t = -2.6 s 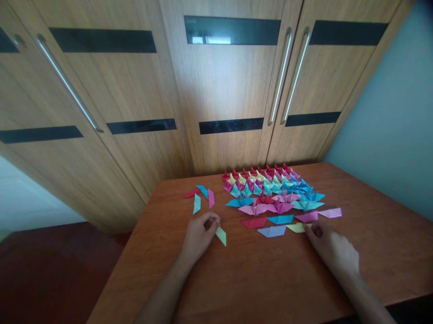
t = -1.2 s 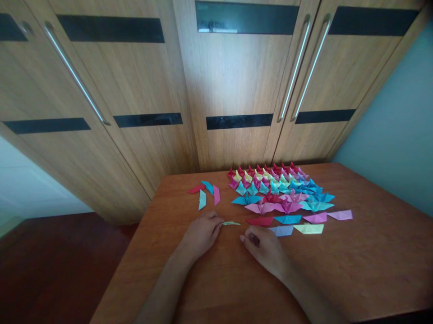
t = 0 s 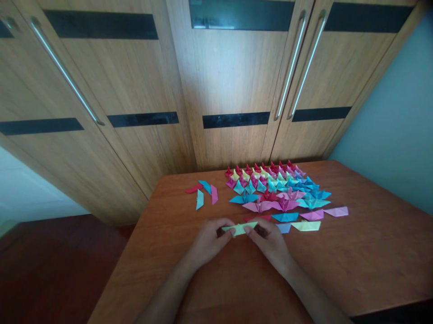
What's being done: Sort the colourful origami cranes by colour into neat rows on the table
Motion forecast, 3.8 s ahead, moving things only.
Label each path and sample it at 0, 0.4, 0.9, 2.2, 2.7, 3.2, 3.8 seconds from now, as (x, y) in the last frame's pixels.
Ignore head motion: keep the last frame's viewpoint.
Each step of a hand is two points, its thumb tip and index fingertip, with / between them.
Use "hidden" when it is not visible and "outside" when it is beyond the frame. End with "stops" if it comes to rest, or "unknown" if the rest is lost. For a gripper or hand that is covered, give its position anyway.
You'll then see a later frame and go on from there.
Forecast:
light green paper boat: (239, 229) (271, 218) hidden (338, 224) stops
pale turquoise paper boat: (200, 200) (200, 200) (200, 200) (200, 198) (202, 197) (202, 201) (231, 211)
left hand: (234, 231)/(238, 234) (231, 229)/(233, 232) (227, 227)/(230, 230) (202, 209)/(203, 206) (203, 200)/(200, 199) (201, 205)/(201, 202) (225, 214)/(228, 221)
right hand: (246, 227)/(246, 230) (281, 216)/(283, 227) unknown

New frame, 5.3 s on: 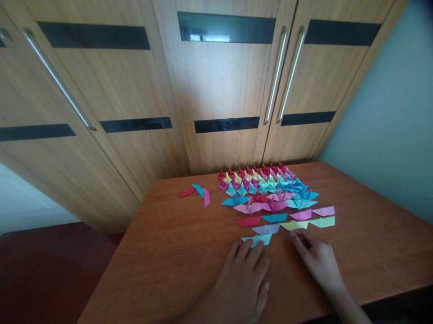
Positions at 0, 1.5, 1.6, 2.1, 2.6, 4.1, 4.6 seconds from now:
red paper boat: (186, 193) (194, 200) (208, 203) (262, 247) (293, 240) (285, 238) (285, 238)
left hand: (271, 287)/(274, 259) (194, 205)/(193, 199) (206, 211)/(206, 203) (254, 259)/(257, 247) (238, 243)/(244, 240) (195, 201)/(198, 191) (193, 200)/(195, 196)
right hand: (293, 235)/(291, 237) (267, 237)/(265, 242) (266, 236)/(263, 239) (267, 243)/(266, 250) (297, 241)/(300, 234) (228, 242)/(221, 244) (231, 244)/(223, 245)

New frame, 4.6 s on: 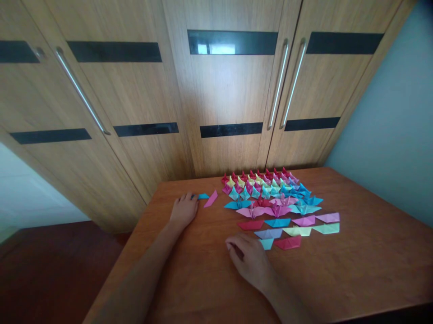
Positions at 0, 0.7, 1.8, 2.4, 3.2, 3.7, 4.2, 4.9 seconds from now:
blue paper boat: (202, 196) (195, 203) (241, 228) (309, 232) (315, 240) stops
left hand: (197, 202)/(199, 198) (186, 208)/(188, 207) (238, 236)/(239, 238) (233, 231)/(234, 239) (231, 232)/(233, 238) (221, 226)/(224, 228) (210, 212)/(205, 202) (207, 203)/(209, 201)
right hand: (233, 246)/(225, 247) (235, 247)/(228, 247) (243, 229)/(243, 231) (317, 229)/(319, 228) (323, 237)/(330, 242) (289, 233)/(290, 235) (217, 255)/(220, 260) (219, 257)/(221, 262)

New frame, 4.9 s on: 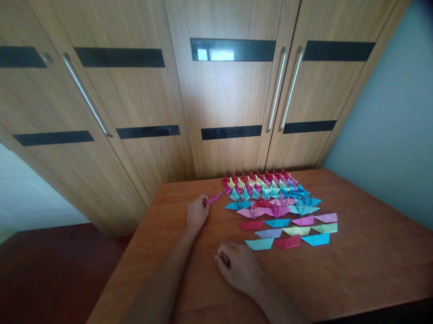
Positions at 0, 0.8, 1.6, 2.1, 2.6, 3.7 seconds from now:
pink paper boat: (214, 198) (227, 235) (348, 230) (347, 232) (346, 234) (340, 234)
left hand: (208, 204)/(210, 202) (224, 240)/(223, 241) (226, 241)/(225, 247) (226, 243)/(226, 250) (225, 243)/(226, 250) (215, 231)/(219, 235)
right hand: (221, 257)/(223, 262) (231, 235)/(230, 237) (348, 230)/(351, 230) unknown

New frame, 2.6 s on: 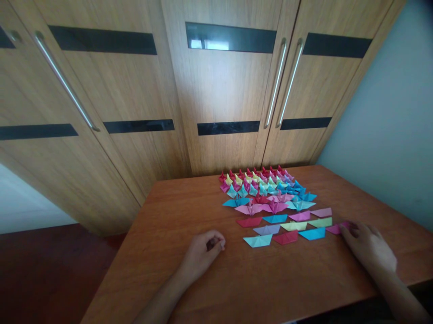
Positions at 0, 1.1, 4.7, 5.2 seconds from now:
left hand: (224, 242)/(224, 249) (213, 229)/(217, 233) unknown
right hand: (341, 226)/(347, 226) (250, 225)/(246, 221) (213, 228)/(210, 231) (213, 228)/(209, 231)

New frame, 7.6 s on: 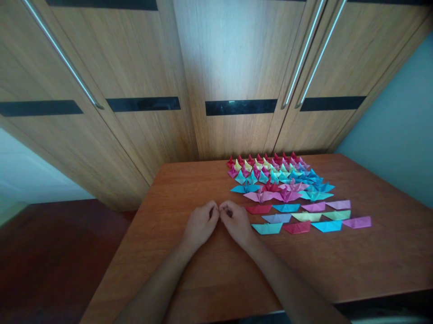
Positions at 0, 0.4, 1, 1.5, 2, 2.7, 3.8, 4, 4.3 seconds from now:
left hand: (217, 209)/(218, 217) (216, 209)/(217, 218) (216, 210)/(217, 218) (217, 211)/(219, 217) (218, 211)/(220, 217) (218, 212)/(220, 217) (219, 213)/(222, 218) (221, 215)/(226, 214) (230, 226)/(237, 210)
right hand: (222, 210)/(219, 215) (221, 210)/(220, 215) (222, 210)/(220, 215) (223, 210)/(220, 215) (224, 210)/(221, 214) (223, 210)/(220, 214) (231, 211)/(228, 213) (264, 216)/(259, 212) (277, 235)/(269, 216)

